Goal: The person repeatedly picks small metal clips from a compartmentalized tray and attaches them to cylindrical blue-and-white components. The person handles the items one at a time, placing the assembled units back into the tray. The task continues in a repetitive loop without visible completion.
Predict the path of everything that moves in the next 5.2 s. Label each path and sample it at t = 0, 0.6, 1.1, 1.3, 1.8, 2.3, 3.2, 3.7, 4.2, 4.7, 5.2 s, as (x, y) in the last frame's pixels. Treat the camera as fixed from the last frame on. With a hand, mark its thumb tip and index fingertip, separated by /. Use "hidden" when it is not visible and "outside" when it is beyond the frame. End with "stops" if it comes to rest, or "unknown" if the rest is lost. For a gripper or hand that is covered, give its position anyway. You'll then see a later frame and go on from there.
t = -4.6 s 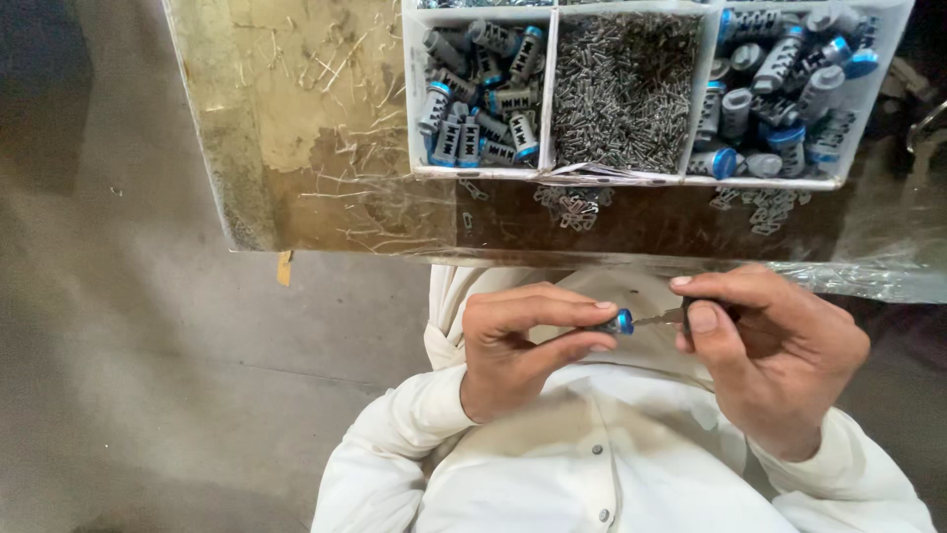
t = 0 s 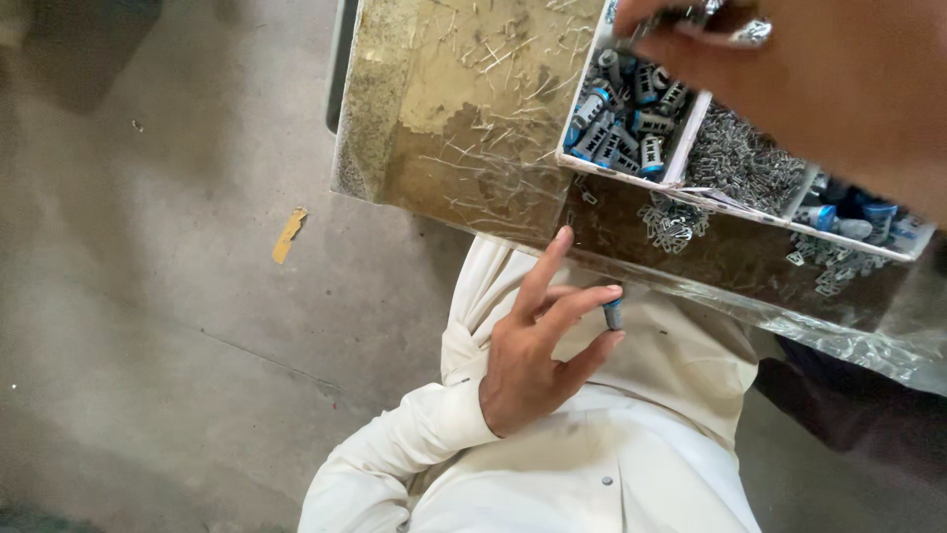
grey lock cylinder with blue cap: (613, 312) (616, 313) (619, 313) (620, 313) (656, 341) (707, 323) (711, 341) (702, 344) (701, 358) (698, 306) (833, 99)
handful of small metal clips: hidden hidden (561, 195) (570, 196) (586, 206) (586, 206) (586, 206) (586, 206) (586, 206) (586, 206) hidden
left hand: (616, 334)/(614, 291) (619, 330)/(606, 268) (623, 322)/(611, 279) (622, 327)/(618, 289) (655, 357)/(660, 318) (710, 350)/(718, 301) (700, 367)/(709, 320) (695, 374)/(704, 329) (694, 384)/(700, 339) (698, 335)/(721, 275) (793, 134)/(876, 55)

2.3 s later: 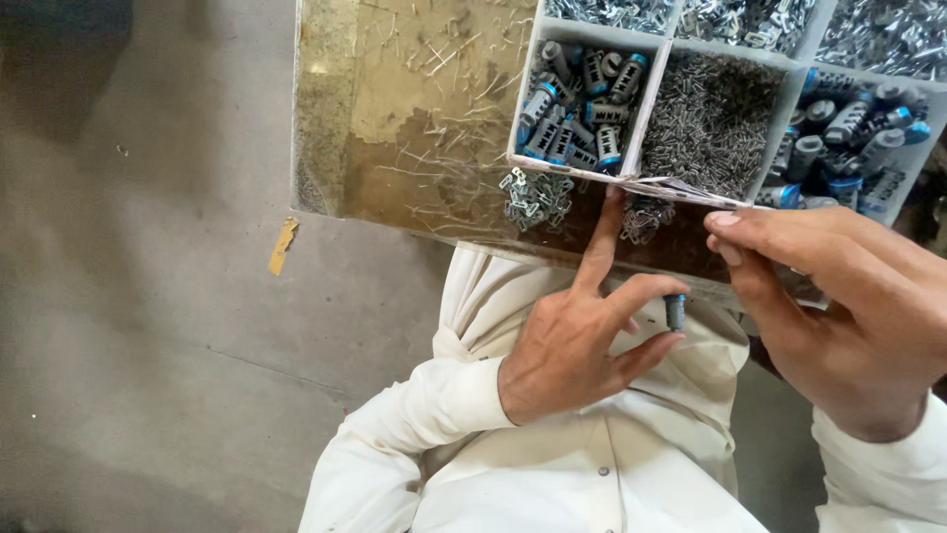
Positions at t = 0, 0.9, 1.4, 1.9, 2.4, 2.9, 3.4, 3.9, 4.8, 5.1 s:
grey lock cylinder with blue cap: (675, 311) (683, 328) (675, 332) (675, 346) (647, 298) (768, 72) (743, 81) (743, 81) (741, 92) (736, 98)
left hand: (680, 338)/(682, 288) (675, 355)/(679, 307) (671, 363)/(675, 316) (671, 373)/(673, 326) (652, 326)/(665, 265) (734, 111)/(805, 21) (717, 130)/(777, 42) (714, 133)/(764, 44) (713, 135)/(761, 56) (709, 145)/(759, 58)
right hand: (722, 238)/(734, 212) (701, 264)/(722, 229) (689, 250)/(706, 218) (685, 258)/(703, 230) (788, 237)/(814, 203) (757, 141)/(776, 100) (751, 125)/(773, 107) (755, 128)/(777, 108) (753, 142)/(772, 122) (739, 147)/(765, 127)

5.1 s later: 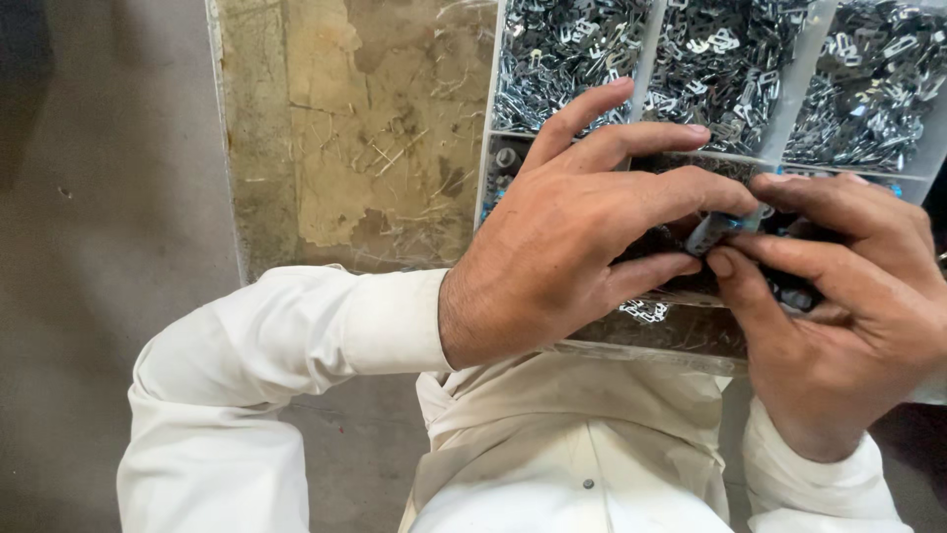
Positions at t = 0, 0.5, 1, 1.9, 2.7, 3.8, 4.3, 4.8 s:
grey lock cylinder with blue cap: (713, 231) (712, 223) (712, 220) (709, 238) (721, 242) (715, 270) (689, 514) (657, 463)
left hand: (684, 271)/(738, 198) (684, 266)/(731, 187) (682, 262)/(733, 189) (682, 270)/(738, 203) (693, 285)/(736, 206) (696, 320)/(741, 252) outside/(692, 481) (648, 495)/(661, 438)
right hand: (719, 250)/(746, 235) (718, 258)/(739, 235) (710, 253)/(730, 234) (719, 250)/(746, 250) (730, 242)/(764, 249) (862, 301)/(873, 266) outside outside

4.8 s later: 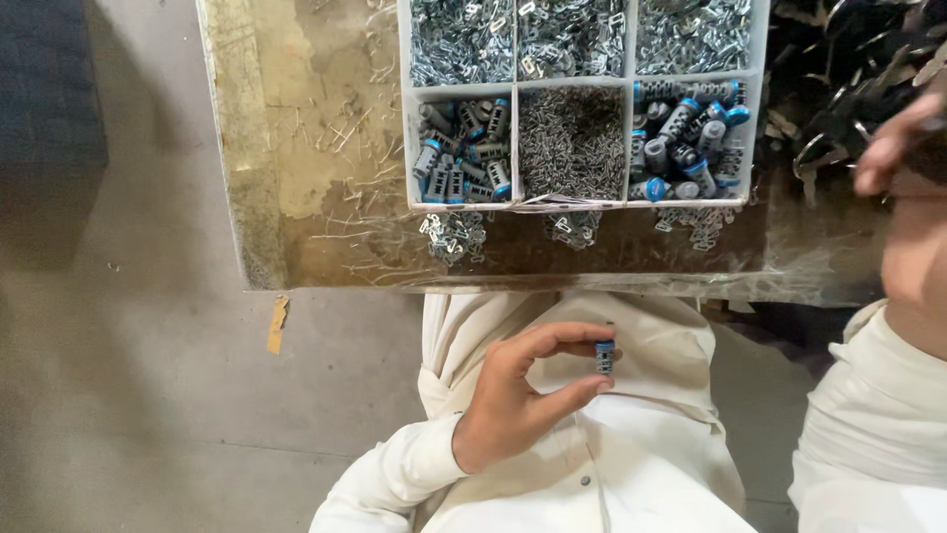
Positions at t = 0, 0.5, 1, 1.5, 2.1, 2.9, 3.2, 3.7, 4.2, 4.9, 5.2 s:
grey lock cylinder with blue cap: (605, 357) (594, 350) (591, 326) (594, 321) (599, 318) (598, 317) (595, 316) (602, 319) (586, 314) (476, 307) (543, 320)
black-headed keys on a ring: (772, 93) (678, 165) (695, 175) stops
left hand: (603, 389)/(604, 332) (594, 381)/(594, 322) (591, 355)/(590, 304) (595, 351)/(592, 299) (599, 346)/(596, 293) (594, 347)/(598, 291) (594, 347)/(593, 290) (600, 348)/(597, 293) (587, 344)/(583, 291) (491, 332)/(469, 284) (548, 348)/(535, 293)
right hand: (829, 146)/(856, 113) (698, 185)/(697, 156) (665, 270)/(667, 243) (665, 279)/(672, 254) (628, 324)/(640, 307) (617, 319)/(621, 303) (635, 290)/(639, 266) (624, 322)/(635, 302) (606, 320)/(610, 303) (520, 295)/(506, 278) (562, 316)/(564, 298)

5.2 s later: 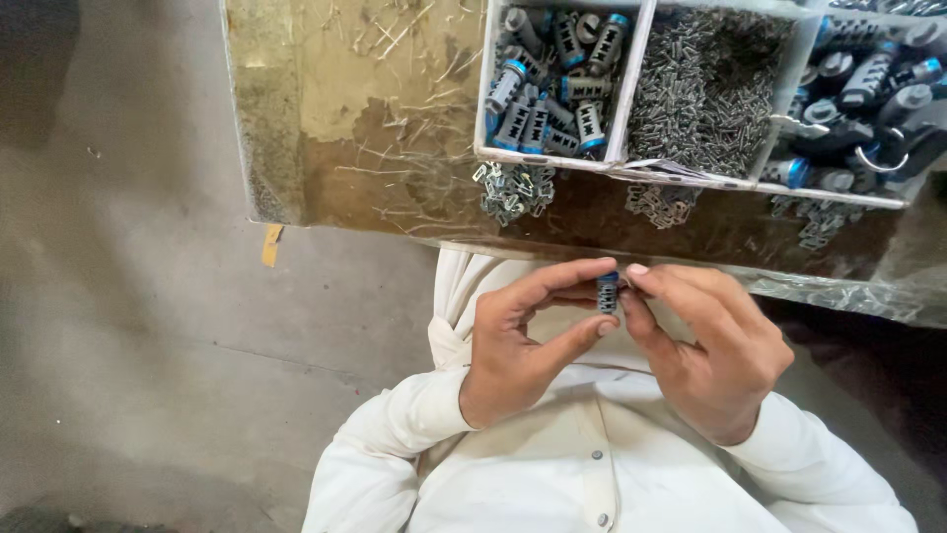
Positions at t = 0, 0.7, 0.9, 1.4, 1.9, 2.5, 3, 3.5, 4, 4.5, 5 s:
grey lock cylinder with blue cap: (607, 293) (632, 295) (625, 290) (624, 290) (630, 298) (550, 266) (542, 262) (553, 264) (564, 269) (603, 290) (600, 286)
left hand: (607, 327)/(602, 260) (626, 329)/(633, 265) (622, 326)/(626, 260) (622, 323)/(623, 259) (627, 330)/(631, 265) (559, 302)/(546, 237) (549, 298)/(536, 235) (560, 298)/(548, 235) (570, 305)/(560, 240) (599, 324)/(602, 256) (596, 323)/(596, 254)
right hand: (630, 292)/(642, 273) (653, 302)/(662, 286) (693, 267)/(697, 245) (676, 275)/(686, 258) (651, 307)/(668, 296) (588, 253)/(574, 216) (592, 253)/(589, 232) (604, 229)/(609, 207) (607, 273)/(617, 257) (621, 306)/(636, 292) (626, 293)/(623, 269)

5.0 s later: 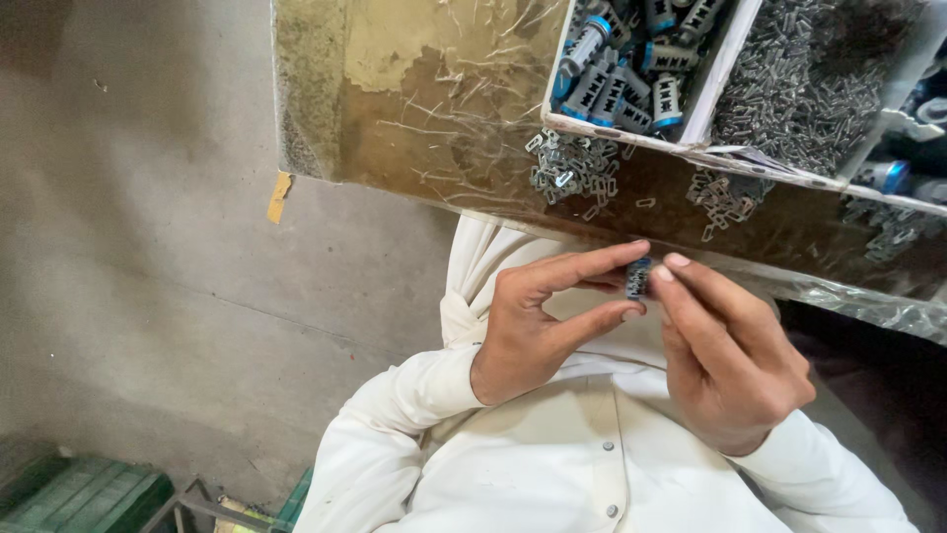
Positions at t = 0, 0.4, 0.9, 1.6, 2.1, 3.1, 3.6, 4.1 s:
grey lock cylinder with blue cap: (636, 278) (612, 275) (647, 286) (664, 295) (660, 315) (683, 302) hidden hidden
black-headed keys on a ring: (925, 139) (925, 139) (925, 139) (925, 139) outside (730, 302) hidden hidden
grey lock cylinder with blue cap: (698, 18) (698, 18) (698, 18) (698, 18) (698, 18) (698, 18) outside (733, 269)
left hand: (628, 317)/(636, 245) (613, 311)/(612, 241) (638, 322)/(648, 249) (643, 325)/(662, 270) (650, 334)/(661, 296) (635, 166)/(647, 107) (690, 20)/outside (697, 307)/(726, 239)
right hand: (664, 288)/(666, 263) (664, 262)/(673, 244) (664, 305)/(676, 291) (681, 299)/(699, 268) outside (732, 365)/(703, 316) (774, 280)/(768, 239) (740, 277)/(772, 239)

